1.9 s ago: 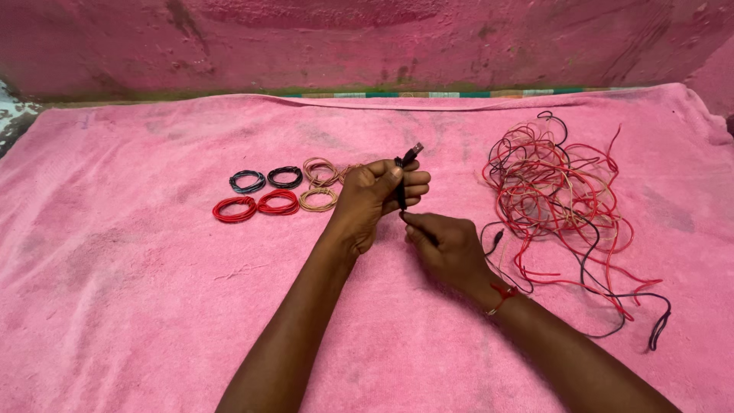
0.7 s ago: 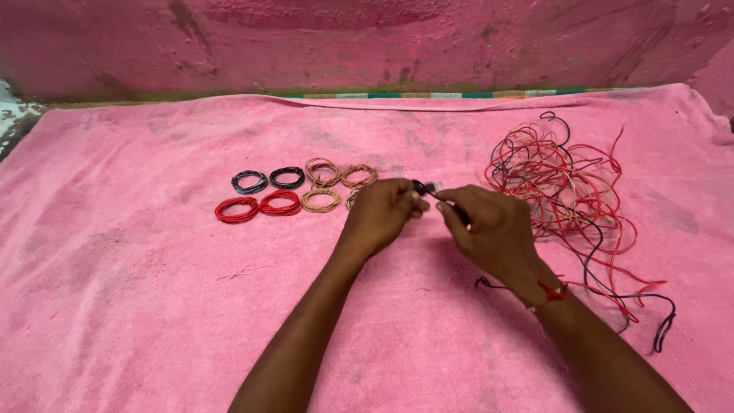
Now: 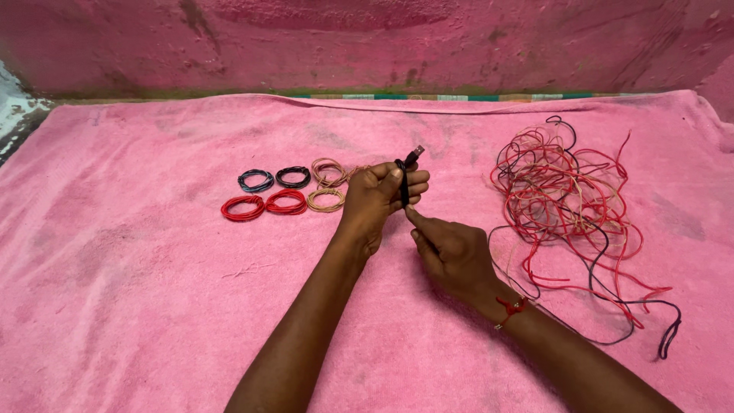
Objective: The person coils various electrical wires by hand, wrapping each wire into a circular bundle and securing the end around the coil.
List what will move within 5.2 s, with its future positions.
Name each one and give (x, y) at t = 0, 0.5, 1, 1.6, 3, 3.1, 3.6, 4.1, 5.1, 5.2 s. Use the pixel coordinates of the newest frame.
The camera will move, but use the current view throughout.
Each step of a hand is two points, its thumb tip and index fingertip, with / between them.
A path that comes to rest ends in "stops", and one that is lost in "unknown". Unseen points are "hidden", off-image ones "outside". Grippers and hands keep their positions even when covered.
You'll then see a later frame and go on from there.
black USB cable: (405, 186) (404, 187) (432, 207) (430, 223) (437, 220) (438, 219) (419, 176) (419, 176) (429, 184) (431, 186)
left hand: (399, 165)/(415, 169) (408, 171)/(418, 170) (427, 214)/(432, 214) (431, 232)/(437, 228) (436, 218)/(438, 209) (437, 216)/(438, 207) (409, 173)/(407, 166) (411, 174)/(409, 169) (421, 185)/(419, 179) (423, 186)/(422, 179)
right hand: (414, 235)/(406, 208) (415, 234)/(407, 219) (432, 219)/(423, 184) (434, 231)/(427, 210) (448, 212)/(444, 195) (447, 210)/(447, 173) (427, 235)/(415, 219) (449, 202)/(441, 193) (440, 203)/(443, 203) (448, 195)/(455, 181)

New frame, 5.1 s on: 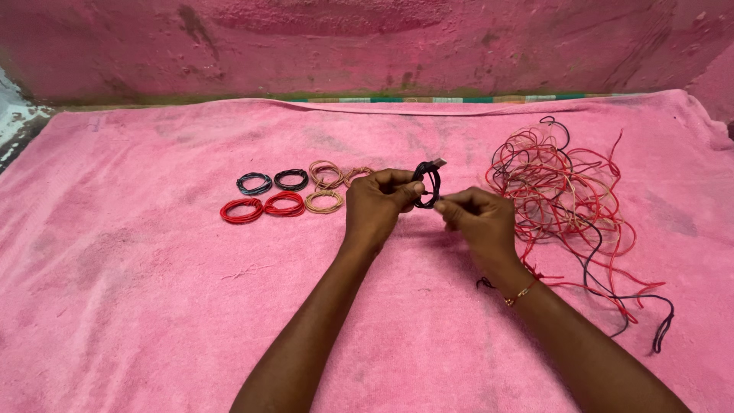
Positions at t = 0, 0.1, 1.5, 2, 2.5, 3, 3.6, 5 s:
black USB cable: (427, 185) (429, 186) (419, 176) (412, 173) (419, 181) (429, 188) (434, 190) (440, 194)
left hand: (419, 185)/(417, 179) (421, 187)/(420, 180) (406, 171)/(408, 168) (398, 168)/(400, 166) (409, 177)/(408, 175) (419, 185)/(418, 182) (429, 193)/(429, 184) (434, 195)/(436, 181)
right hand: (437, 203)/(441, 203) (446, 196)/(452, 182) (464, 200)/(455, 199) (482, 190)/(474, 183) (497, 187)/(479, 185) (462, 189)/(453, 171) (450, 201)/(443, 189) (444, 202)/(447, 201)

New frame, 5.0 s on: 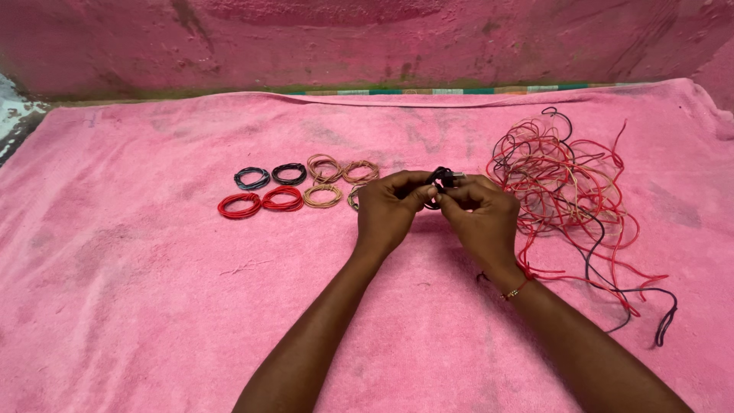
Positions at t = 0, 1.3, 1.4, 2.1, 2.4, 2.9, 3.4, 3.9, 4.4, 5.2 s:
black USB cable: (438, 188) (430, 189) (431, 189) (441, 193) (439, 191) (436, 194) (429, 195) (436, 203) stops
left hand: (432, 188)/(433, 175) (419, 183)/(428, 178) (420, 182)/(428, 178) (428, 187)/(436, 180) (422, 182)/(431, 178) (425, 183)/(431, 186) (417, 185)/(422, 188) (429, 190)/(438, 193) (433, 193)/(439, 187) (434, 197)/(438, 178)
right hand: (442, 196)/(445, 195) (460, 178)/(453, 182) (460, 178)/(452, 181) (489, 165)/(485, 155) (477, 174)/(473, 165) (480, 169)/(475, 147) (452, 191)/(451, 179) (439, 202)/(435, 193) (448, 201)/(435, 192) (447, 193)/(458, 153)

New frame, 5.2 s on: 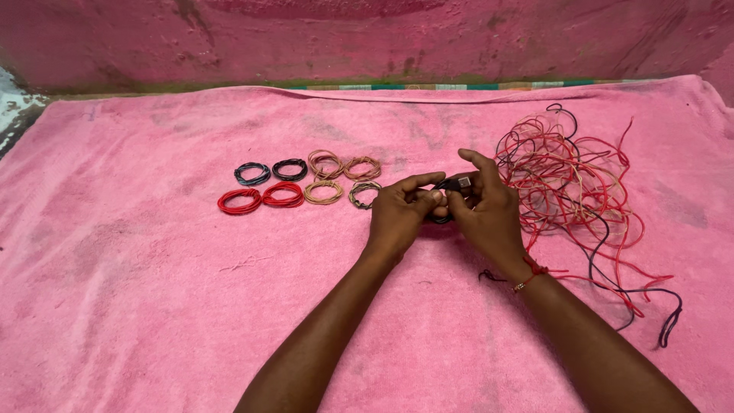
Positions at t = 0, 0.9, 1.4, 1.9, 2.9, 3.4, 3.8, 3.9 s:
left hand: (438, 194)/(441, 175) (437, 193)/(440, 186) (440, 200)/(442, 191) (438, 197)/(438, 191) (427, 190)/(433, 197) (426, 188)/(432, 196) stops
right hand: (451, 190)/(462, 149) (464, 187)/(442, 175) (456, 186)/(450, 185) (465, 175)/(463, 174) (447, 195)/(442, 184) (446, 193)/(446, 183) (447, 192)/(451, 177) (449, 191)/(454, 177)

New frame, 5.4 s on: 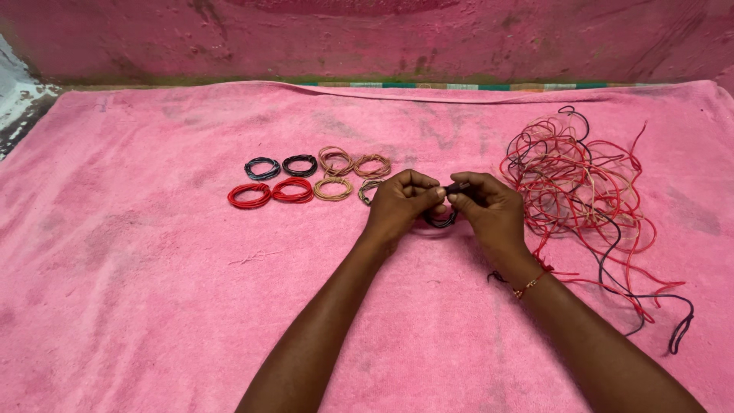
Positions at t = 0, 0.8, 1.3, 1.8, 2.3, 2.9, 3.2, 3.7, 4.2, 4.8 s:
black USB cable: (440, 208) (426, 204) (419, 197) (412, 190) (387, 173) (349, 184) (312, 199) (252, 220) (239, 224) (238, 219)
left hand: (438, 191)/(436, 186) (420, 194)/(417, 187) (413, 188)/(411, 176) (405, 180)/(403, 169) (373, 166)/(375, 154) (332, 180)/(335, 165) (293, 197)/(293, 182) (230, 219)/(230, 216) (220, 225)/(214, 230) (218, 229)/(208, 230)
right hand: (453, 196)/(453, 177) (449, 192)/(447, 169) (432, 195)/(432, 168) (426, 185)/(422, 174) (401, 166)/(399, 162) (368, 177)/(361, 168) (328, 194)/(323, 186) (265, 217)/(264, 207) (248, 242)/(249, 224) (255, 226)/(254, 214)

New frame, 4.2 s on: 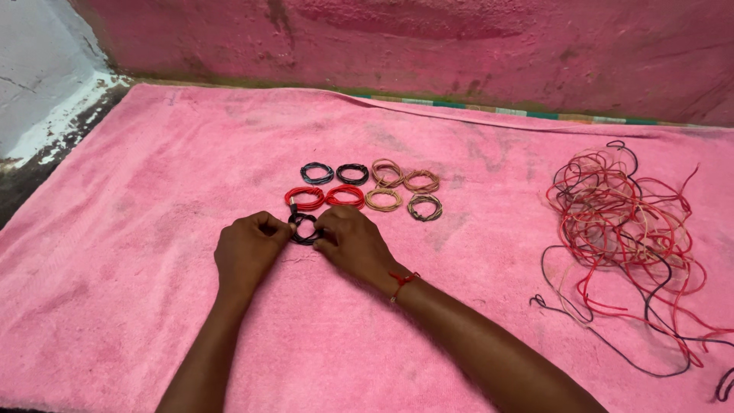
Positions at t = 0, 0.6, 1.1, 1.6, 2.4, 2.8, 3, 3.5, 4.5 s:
long red wire: hidden hidden hidden hidden hidden (562, 185) (522, 159) (558, 168) (453, 170)
tangle of red, black and tan wires: (618, 223) (618, 223) (618, 223) (618, 223) (603, 234) (612, 235) (606, 235) (616, 234) (620, 237)
left hand: (292, 228)/(284, 232) (290, 231)/(279, 231) (330, 233)/(314, 238) (460, 239)/(457, 226) (559, 235)/(568, 191) (538, 174)/(545, 174) (489, 146)/(497, 144) (569, 206)/(578, 193) (424, 120)/(429, 114)
right hand: (317, 246)/(320, 229) (325, 232)/(325, 220) (379, 251)/(371, 238) (467, 237)/(458, 223) (622, 198)/(619, 181) (603, 212)/(594, 199) (614, 231)/(602, 206) (603, 205)/(590, 192) (583, 217)/(562, 192)

